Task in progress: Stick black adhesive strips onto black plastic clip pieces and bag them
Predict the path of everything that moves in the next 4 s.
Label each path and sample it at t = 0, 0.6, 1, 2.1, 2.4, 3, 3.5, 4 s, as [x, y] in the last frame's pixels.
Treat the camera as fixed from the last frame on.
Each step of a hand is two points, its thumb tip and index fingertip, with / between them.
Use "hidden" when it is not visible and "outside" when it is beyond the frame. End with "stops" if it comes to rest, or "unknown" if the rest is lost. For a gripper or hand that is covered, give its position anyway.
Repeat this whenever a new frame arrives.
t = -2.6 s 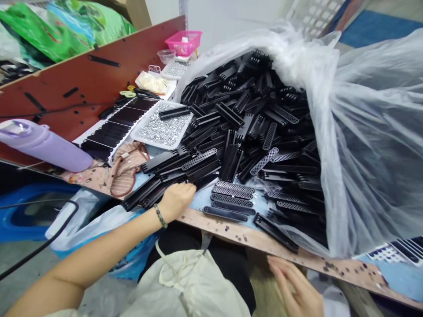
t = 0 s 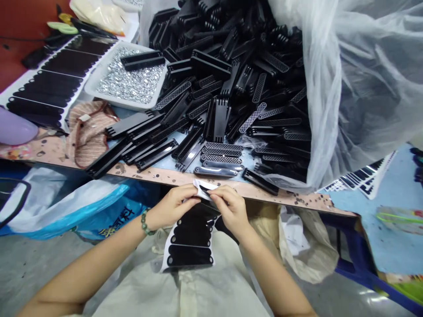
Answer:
white sheet of black adhesive strips: [192, 232] [181, 224] stops
black adhesive strip: [209, 191] [211, 165] [209, 154] [216, 154] [215, 154] [216, 155] [220, 155] [221, 157]
left hand: [199, 199]/[200, 204] [197, 187]/[205, 174] [196, 167]/[206, 160] [200, 163]/[208, 157] [194, 160]/[203, 153] [198, 162]/[207, 157] [202, 164]/[212, 157] [214, 170]/[217, 158]
right hand: [213, 197]/[207, 197] [222, 162]/[216, 157] [211, 157]/[206, 155] [227, 157]/[225, 158] [227, 156]/[226, 158] [226, 158]/[228, 157] stops

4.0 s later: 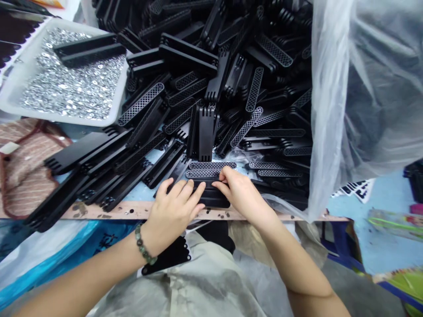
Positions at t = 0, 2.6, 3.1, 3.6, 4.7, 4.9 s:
white sheet of black adhesive strips: [170, 253] [183, 231] [199, 240] [191, 230] [199, 233] [200, 232]
black adhesive strip: hidden hidden hidden hidden [222, 223] [228, 185]
left hand: [200, 202]/[204, 185] [176, 221]/[179, 218] [180, 250]/[195, 251] [186, 236]/[185, 228] [184, 234]/[188, 216] [181, 235]/[186, 212]

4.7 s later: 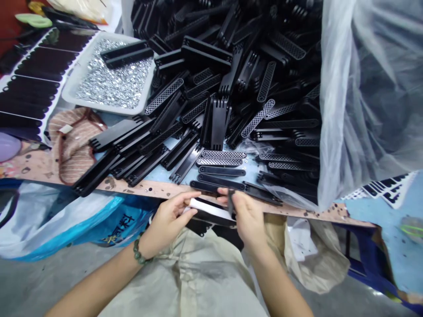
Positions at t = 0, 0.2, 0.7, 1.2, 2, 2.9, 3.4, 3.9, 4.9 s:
black adhesive strip: [231, 203] [238, 166] [208, 161] [211, 160] [218, 161] [228, 162] [230, 165] [227, 165] [224, 164]
left hand: [195, 210]/[199, 196] [192, 211]/[197, 192] [189, 175]/[201, 165] [192, 172]/[202, 162] [195, 171]/[209, 161] [216, 189]/[219, 164] stops
right hand: [237, 195]/[224, 191] [239, 171]/[235, 161] [206, 162]/[202, 161] [215, 162]/[218, 155] [230, 158]/[232, 158] [243, 167]/[236, 165] [252, 169]/[247, 166] [243, 169]/[241, 170] [242, 167]/[238, 168]

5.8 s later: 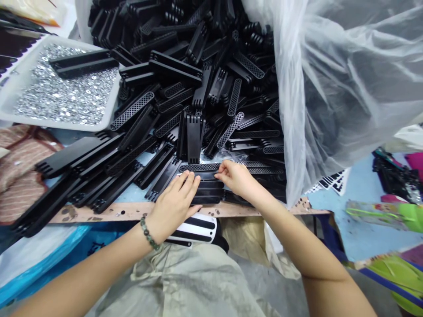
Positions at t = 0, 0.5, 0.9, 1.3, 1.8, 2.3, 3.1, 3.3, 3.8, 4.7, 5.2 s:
white sheet of black adhesive strips: [192, 231] [192, 231] [192, 231] [186, 226] [191, 235] [189, 236] [189, 209] [192, 206] [193, 206] [199, 208] [196, 211]
black adhesive strip: hidden hidden hidden hidden [190, 235] [192, 233] [184, 168] [185, 167] [186, 168] [199, 167] [199, 168]
left hand: [199, 203]/[199, 178] [198, 204]/[200, 177] [187, 213]/[186, 185] [172, 234]/[173, 227] [179, 261]/[179, 258] [179, 248]/[188, 240] [171, 195]/[175, 184] [176, 185]/[178, 171] [177, 186]/[179, 170] [186, 183]/[191, 169] [184, 184]/[190, 170]
right hand: [217, 175]/[221, 174] [221, 195]/[216, 180] [229, 180]/[221, 169] [192, 246]/[184, 240] [192, 259]/[184, 244] [193, 231]/[186, 234] [188, 171]/[184, 172] [188, 171]/[184, 171] [188, 171]/[183, 171] [210, 166]/[209, 168] [210, 167]/[211, 169]

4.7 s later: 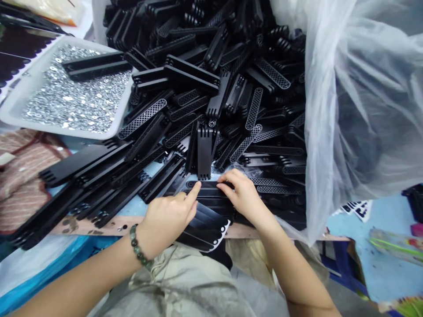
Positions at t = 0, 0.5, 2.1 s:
white sheet of black adhesive strips: [205, 229] [202, 232] [114, 127]
left hand: [194, 201]/[199, 184] [191, 202]/[199, 185] [198, 226]/[201, 189]
right hand: [220, 183]/[219, 185] [221, 183]/[222, 186] [202, 225]/[193, 206]

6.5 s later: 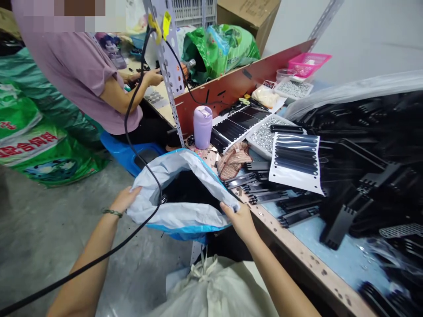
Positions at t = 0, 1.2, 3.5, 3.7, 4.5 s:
blue and white woven sack: [182, 195] [189, 198] [260, 213] stops
black clip with lattice face: hidden hidden [341, 244] [334, 241] [327, 242]
left hand: [142, 188]/[137, 191] [182, 168]/[183, 165] unknown
right hand: [223, 202]/[223, 201] [222, 235]/[214, 220] [360, 268]/[347, 251] [351, 264]/[344, 247] [358, 258]/[347, 240]

